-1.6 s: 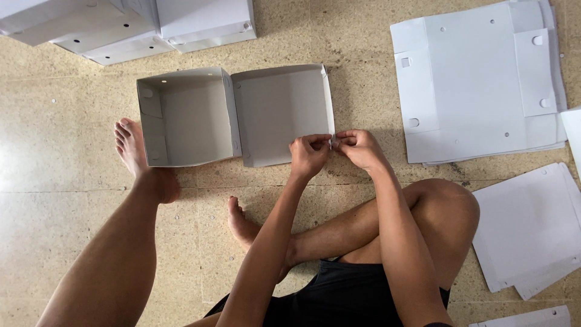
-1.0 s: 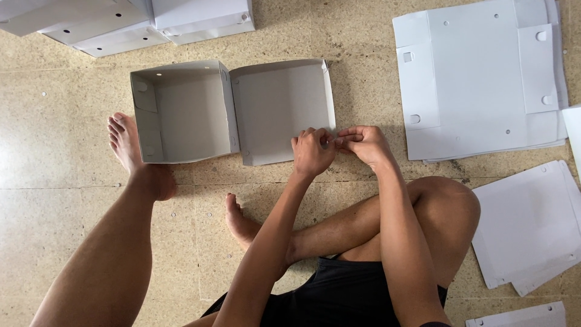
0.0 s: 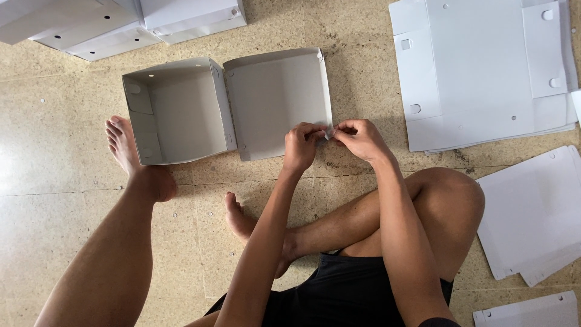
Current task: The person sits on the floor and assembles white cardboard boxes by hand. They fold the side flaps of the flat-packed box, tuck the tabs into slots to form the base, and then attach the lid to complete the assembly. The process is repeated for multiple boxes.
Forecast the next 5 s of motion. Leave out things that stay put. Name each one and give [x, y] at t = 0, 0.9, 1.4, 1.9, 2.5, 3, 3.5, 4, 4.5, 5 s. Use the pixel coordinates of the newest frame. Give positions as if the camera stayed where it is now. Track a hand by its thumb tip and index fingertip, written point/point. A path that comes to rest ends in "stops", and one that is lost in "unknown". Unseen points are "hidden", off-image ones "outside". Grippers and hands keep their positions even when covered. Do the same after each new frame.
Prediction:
shallow white cardboard box lid: [278, 104] [278, 104] [278, 104] [278, 103] [280, 103] [280, 103] [277, 104] [280, 107] [313, 96] [330, 94]
left hand: [324, 130]/[326, 127] [325, 130]/[330, 127] [329, 130]/[331, 128] [327, 133]/[328, 125] [329, 135]/[329, 124] [330, 133]/[329, 124] [327, 129]/[331, 123] [326, 136]/[329, 122] [318, 151]/[319, 150] [320, 175]/[331, 143]
right hand: [333, 133]/[333, 132] [332, 137]/[333, 137] [332, 137]/[333, 137] [330, 133]/[333, 130] [332, 131]/[336, 130] [331, 131]/[336, 127] [327, 131]/[330, 127] [334, 132]/[335, 129] [358, 116]/[372, 110] [368, 118]/[383, 111]

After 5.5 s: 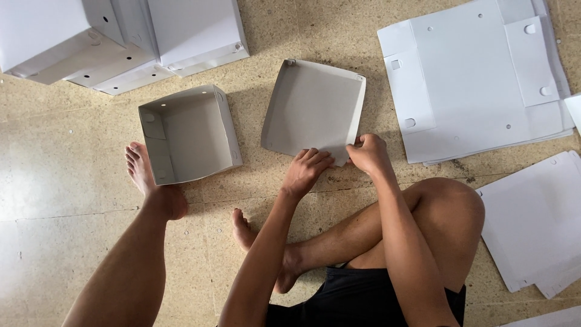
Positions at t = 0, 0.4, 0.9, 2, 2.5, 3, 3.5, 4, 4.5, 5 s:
shallow white cardboard box lid: [314, 112] [310, 111] [295, 134] [303, 153] [296, 171] [295, 170] [297, 171] [297, 173] stops
left hand: [334, 166]/[332, 163] [329, 163]/[330, 161] [342, 157]/[341, 155] [356, 141]/[356, 136] [336, 141]/[338, 136] [332, 142]/[332, 138] [335, 141]/[334, 137] [333, 140]/[334, 137] [335, 140]/[334, 139] [333, 140]/[329, 137]
right hand: [345, 151]/[350, 150] [345, 145]/[349, 146] [352, 141]/[352, 138] [359, 139]/[359, 130] [340, 138]/[345, 128] [338, 140]/[342, 127] [339, 138]/[345, 126] [339, 143]/[344, 131] [337, 139]/[343, 131] [335, 139]/[341, 130]

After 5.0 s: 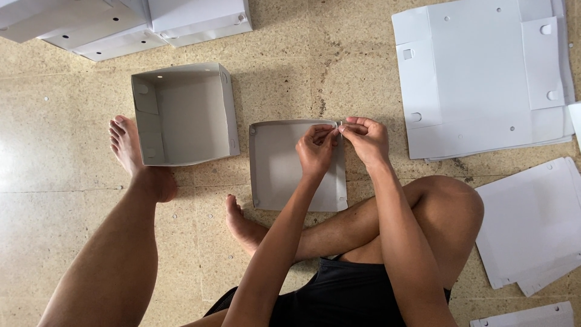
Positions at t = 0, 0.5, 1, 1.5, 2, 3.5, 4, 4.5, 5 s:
shallow white cardboard box lid: [298, 165] [300, 168] [300, 165] [320, 131] [315, 132] [293, 100] [284, 95] [283, 96] [276, 103]
left hand: [336, 131]/[332, 127] [330, 131]/[332, 125] [327, 133]/[334, 120] [359, 192]/[344, 161] [349, 171]/[344, 163] [329, 142]/[330, 137] [326, 130]/[331, 121] [325, 131]/[328, 121] [326, 136]/[323, 123]
right hand: [338, 130]/[345, 120] [338, 130]/[342, 120] [336, 131]/[337, 119] [371, 117]/[375, 112] [362, 116]/[367, 111] [332, 142]/[340, 129] [331, 134]/[341, 120] [326, 136]/[333, 123] [328, 138]/[324, 129]

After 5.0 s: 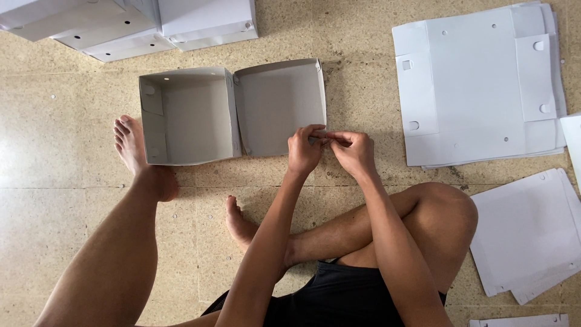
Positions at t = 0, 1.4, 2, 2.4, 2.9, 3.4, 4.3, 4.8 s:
shallow white cardboard box lid: [280, 107] [305, 103] [315, 126] [318, 131] [320, 129] [371, 118] [322, 29] [299, 68]
deep white cardboard box base: [190, 116] [190, 116] [190, 116] [190, 116] [190, 116] [277, 119] [297, 113] [305, 110]
left hand: [326, 141]/[324, 128] [286, 148]/[272, 134] [265, 96]/[267, 72] [276, 103]/[283, 91] [197, 91]/[160, 70] [232, 152]/[213, 118] [286, 164]/[261, 158] [291, 163]/[272, 152]
right hand: [329, 142]/[325, 134] [336, 142]/[347, 131] [360, 99]/[360, 75] [348, 97]/[349, 79] [357, 100]/[363, 99] [428, 64]/[430, 61] [367, 55]/[372, 40] [349, 67]/[344, 57]

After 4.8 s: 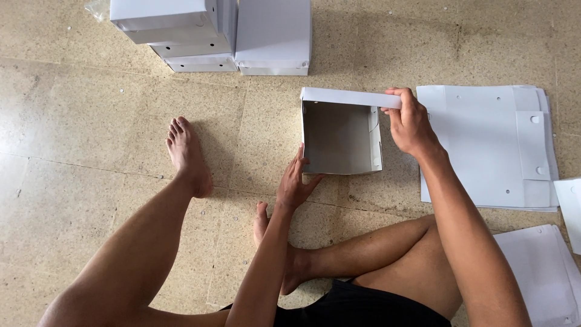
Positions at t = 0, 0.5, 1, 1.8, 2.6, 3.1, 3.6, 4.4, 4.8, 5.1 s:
shallow white cardboard box lid: [351, 98] [344, 122] [344, 133] [345, 128] [347, 127] [344, 128] [343, 130] [343, 116] [342, 112] [343, 117]
deep white cardboard box base: [341, 136] [341, 145] [339, 145] [340, 142] [342, 141] [339, 141] [338, 142] [339, 128] stops
left hand: [325, 178]/[310, 165] [324, 175]/[293, 144] [317, 171]/[301, 132] [299, 159]/[297, 136] [304, 158]/[296, 138] [304, 155]/[293, 133] [299, 157]/[293, 138] [309, 156]/[300, 128] [314, 155]/[297, 127] [314, 155]/[300, 133]
right hand: [393, 103]/[390, 95] [383, 151]/[382, 139] [364, 177]/[364, 158] [353, 180]/[368, 144] [359, 176]/[374, 147] [350, 180]/[370, 149] [351, 183]/[360, 151] [358, 165]/[369, 148] [363, 161]/[370, 145] [371, 162]/[376, 149]

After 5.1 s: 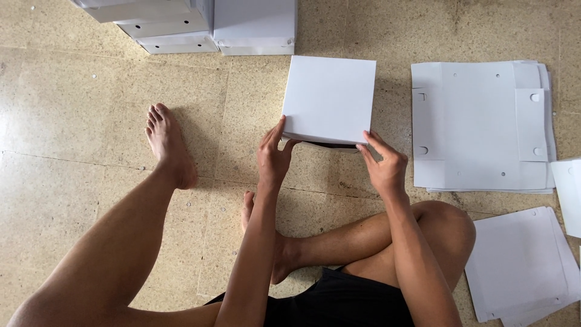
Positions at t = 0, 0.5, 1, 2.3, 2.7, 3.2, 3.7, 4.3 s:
shallow white cardboard box lid: [329, 99] [333, 102] [335, 105] [333, 104] [334, 109] [332, 113] [329, 134] [325, 162]
deep white cardboard box base: [327, 110] [330, 111] [332, 113] [330, 113] [332, 117] [332, 120] [331, 134] [326, 157]
left hand: [300, 141]/[283, 117] [293, 145]/[285, 122] [293, 144]/[289, 124] [285, 128]/[277, 120] [292, 126]/[288, 132] [291, 135]/[280, 118] [302, 112]/[291, 92] [301, 119]/[293, 118]
right hand: [359, 147]/[364, 133] [357, 156]/[364, 144] [359, 158]/[365, 149] [359, 145]/[375, 131] [356, 146]/[365, 136] [354, 148]/[365, 134] [368, 119]/[374, 106] [365, 126]/[364, 122]

